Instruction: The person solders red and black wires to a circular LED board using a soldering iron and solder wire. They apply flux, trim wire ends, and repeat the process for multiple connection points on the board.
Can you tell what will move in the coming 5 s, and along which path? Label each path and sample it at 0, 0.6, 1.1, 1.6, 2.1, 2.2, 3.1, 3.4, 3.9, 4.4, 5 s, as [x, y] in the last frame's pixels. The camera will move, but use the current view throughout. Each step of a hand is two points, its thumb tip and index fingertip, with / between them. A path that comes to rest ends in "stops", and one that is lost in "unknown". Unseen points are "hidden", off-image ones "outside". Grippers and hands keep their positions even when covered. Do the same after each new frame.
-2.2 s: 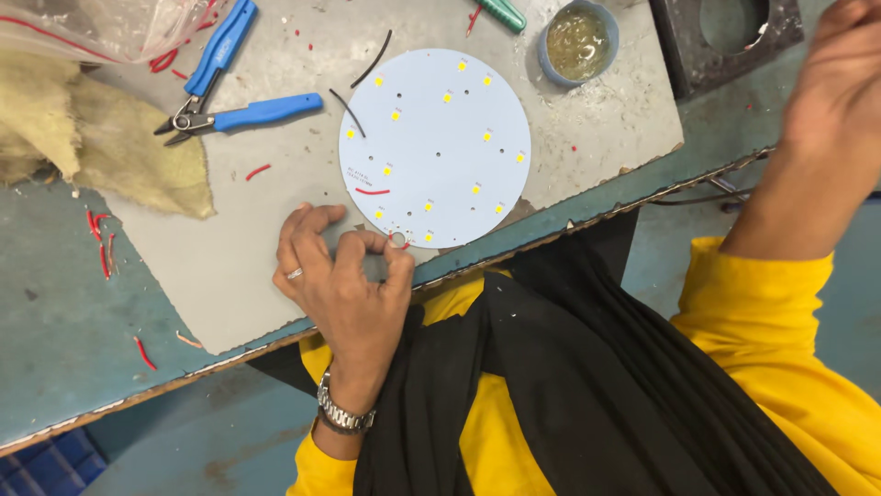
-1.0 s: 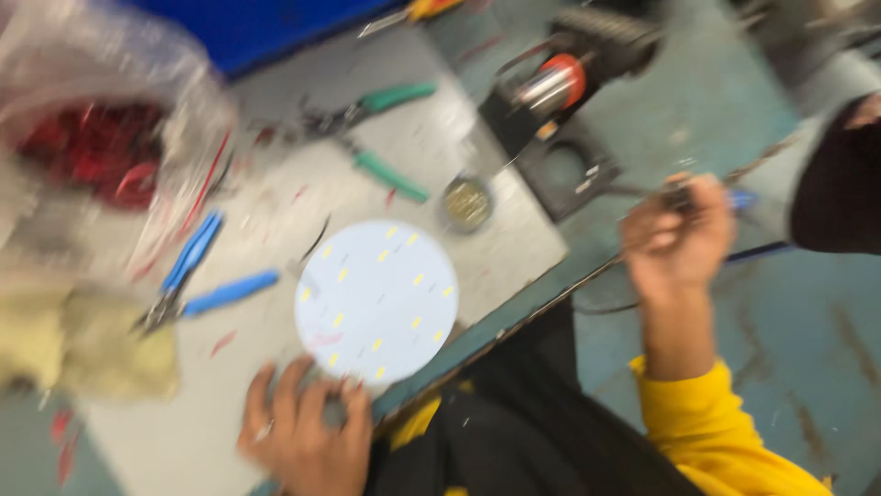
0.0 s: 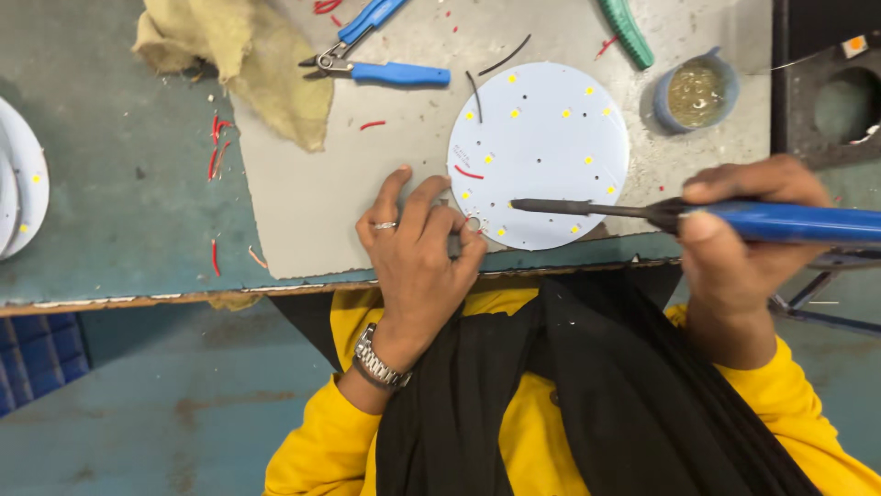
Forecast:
blue soldering iron: [736, 220] [665, 205] [653, 212] [718, 185] outside outside [820, 175] [825, 174] [818, 184] [845, 174] outside
left hand: [469, 229]/[457, 226] [470, 226]/[458, 225] [471, 227]/[460, 220] [467, 222]/[457, 215] [445, 232]/[433, 223] [438, 230]/[426, 219] [436, 232]/[426, 217] [435, 231]/[423, 217] [439, 229]/[427, 215] [442, 229]/[429, 217] [459, 230]/[447, 212]
right hand: [695, 214]/[724, 193] [598, 205]/[615, 194] [581, 210]/[595, 191] [660, 184]/[679, 179] outside outside [790, 147]/[814, 140] [799, 148]/[821, 141] [791, 156]/[817, 152] [811, 142]/[833, 141] outside

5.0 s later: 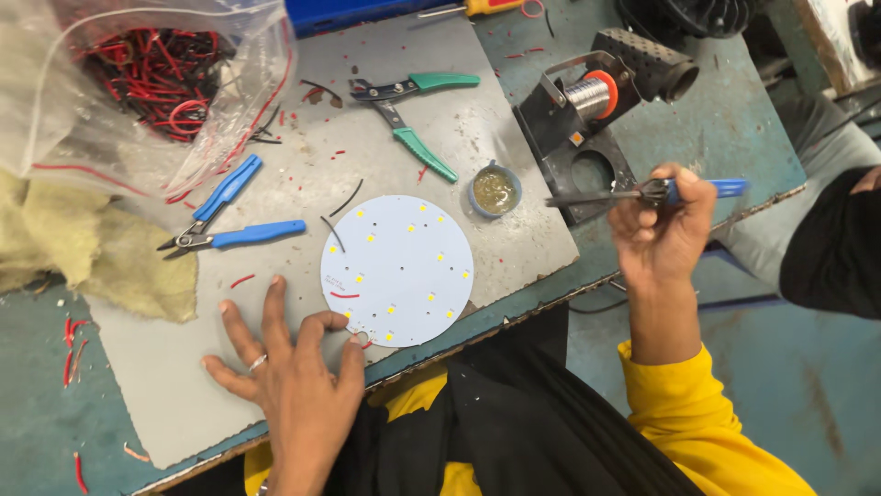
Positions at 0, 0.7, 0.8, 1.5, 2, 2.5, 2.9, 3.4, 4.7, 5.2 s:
blue soldering iron: [668, 192] [540, 258] [528, 266] [503, 278] [504, 267] [495, 267] [507, 258] [498, 268] hidden hidden
left hand: [357, 348]/[340, 335] [367, 331]/[353, 319] [367, 331]/[353, 320] [365, 332]/[355, 321] [367, 331]/[355, 321] [368, 331]/[354, 321] [369, 331]/[356, 322] [367, 333]/[356, 322] [348, 346]/[328, 335] [184, 297]/[171, 291]
right hand: [690, 177]/[661, 184] [518, 258]/[523, 245] [503, 273]/[508, 256] [468, 289]/[478, 268] [474, 274]/[482, 252] [464, 278]/[474, 261] [481, 268]/[490, 253] [470, 277]/[479, 262] unknown

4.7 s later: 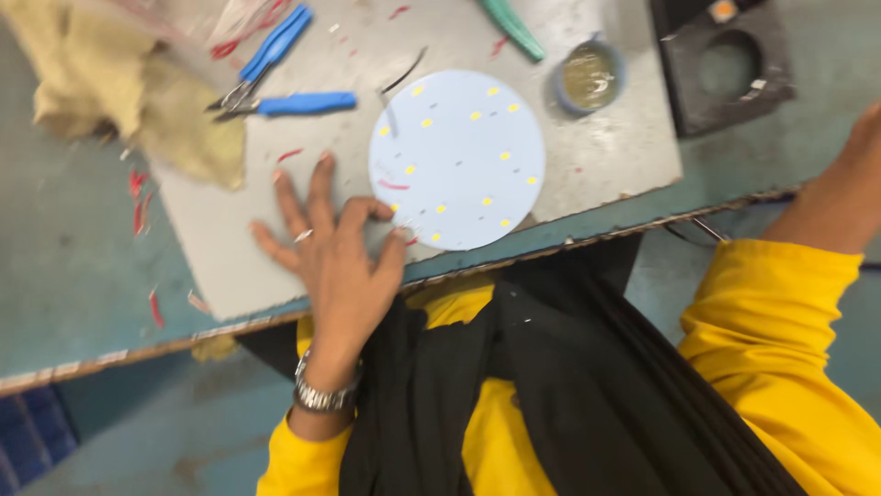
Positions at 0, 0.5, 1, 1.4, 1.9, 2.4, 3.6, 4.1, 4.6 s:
short red wire piece: [394, 186] [394, 186] [394, 186] [384, 183] [398, 176] [425, 216] [417, 230] stops
left hand: [403, 239]/[384, 225] [245, 163]/[233, 156] [263, 105]/[254, 113] [376, 184]/[379, 170] [401, 177]/[394, 172] [414, 199]/[427, 208] [419, 235]/[417, 226] [424, 236]/[415, 227] [424, 240]/[413, 231]

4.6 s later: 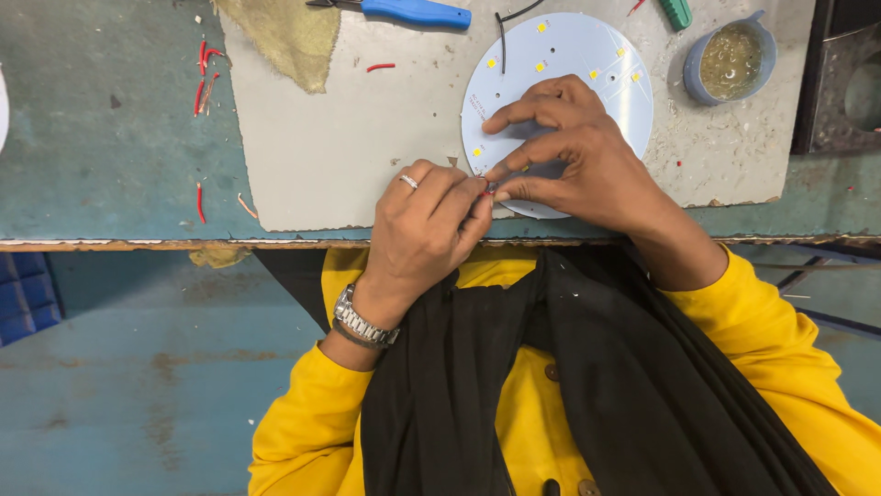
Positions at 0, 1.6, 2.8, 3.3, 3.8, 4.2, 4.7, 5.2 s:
green-handled wire stripper: [676, 12] [676, 12] [676, 12] [676, 12] [676, 12] [676, 12] [676, 12] outside
short red wire piece: [490, 186] hidden [352, 13] stops
left hand: [484, 195]/[477, 183] [464, 194]/[452, 191] [332, 98]/[349, 87] [359, 92]/[371, 95] [370, 90]/[372, 98] [370, 92]/[383, 53] [474, 173]/[490, 154] [466, 178]/[477, 170]
right hand: [503, 200]/[494, 171] [522, 183]/[524, 148] unknown

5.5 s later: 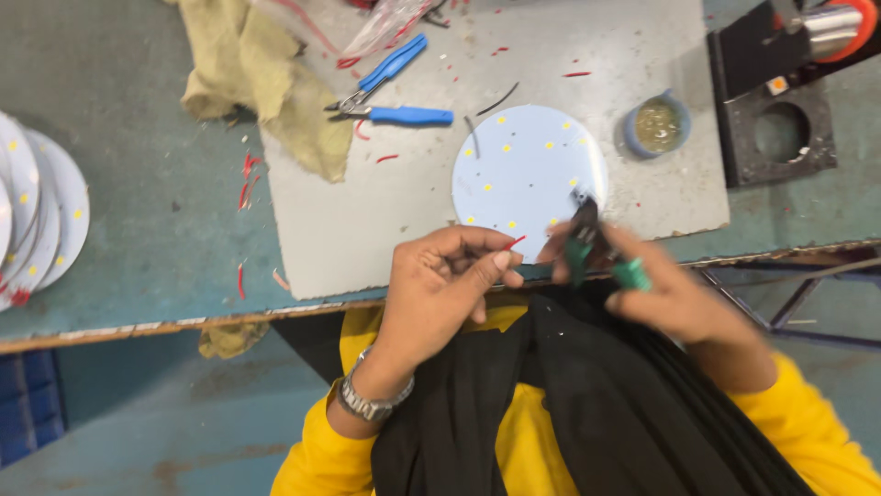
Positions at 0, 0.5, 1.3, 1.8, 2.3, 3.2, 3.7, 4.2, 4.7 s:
green-handled wire stripper: [592, 245] [577, 289] [572, 291] [573, 290] [572, 288] [586, 142] [595, 44] stops
small blue flux cup: [657, 127] [657, 127] [657, 127] [657, 127] [657, 127] [657, 127] [657, 127] [640, 139] [602, 245]
red wire piece: [513, 242] [542, 255] [537, 252] [535, 249] [536, 247] [521, 256] [527, 253] [533, 252] [555, 258]
left hand: [499, 258]/[508, 247] [532, 265]/[535, 263] [531, 259]/[531, 261] [531, 259]/[528, 259] [531, 258]/[529, 257] [517, 267]/[513, 262] [512, 262]/[510, 257] [518, 261]/[516, 256] [540, 272]/[535, 271]
right hand: [616, 298]/[563, 224] [591, 344]/[539, 271] [581, 342]/[539, 259] [571, 333]/[540, 266] [574, 328]/[540, 271] unknown

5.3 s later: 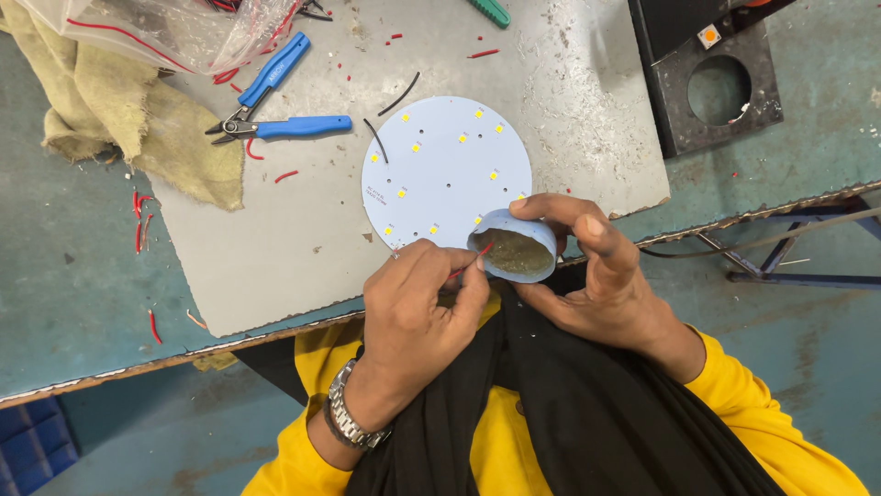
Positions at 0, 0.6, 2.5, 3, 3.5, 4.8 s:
blue soldering iron: hidden hidden hidden [846, 196] [807, 183] [576, 229]
small blue flux cup: [513, 247] [510, 247] [591, 108] stops
red wire piece: [485, 252] [482, 250] [416, 271] [404, 267] [395, 273] [417, 251]
left hand: [475, 265]/[466, 267] [474, 263]/[464, 263] [409, 277]/[404, 274] [403, 269]/[397, 266] [394, 279]/[388, 277] [413, 261]/[406, 258]

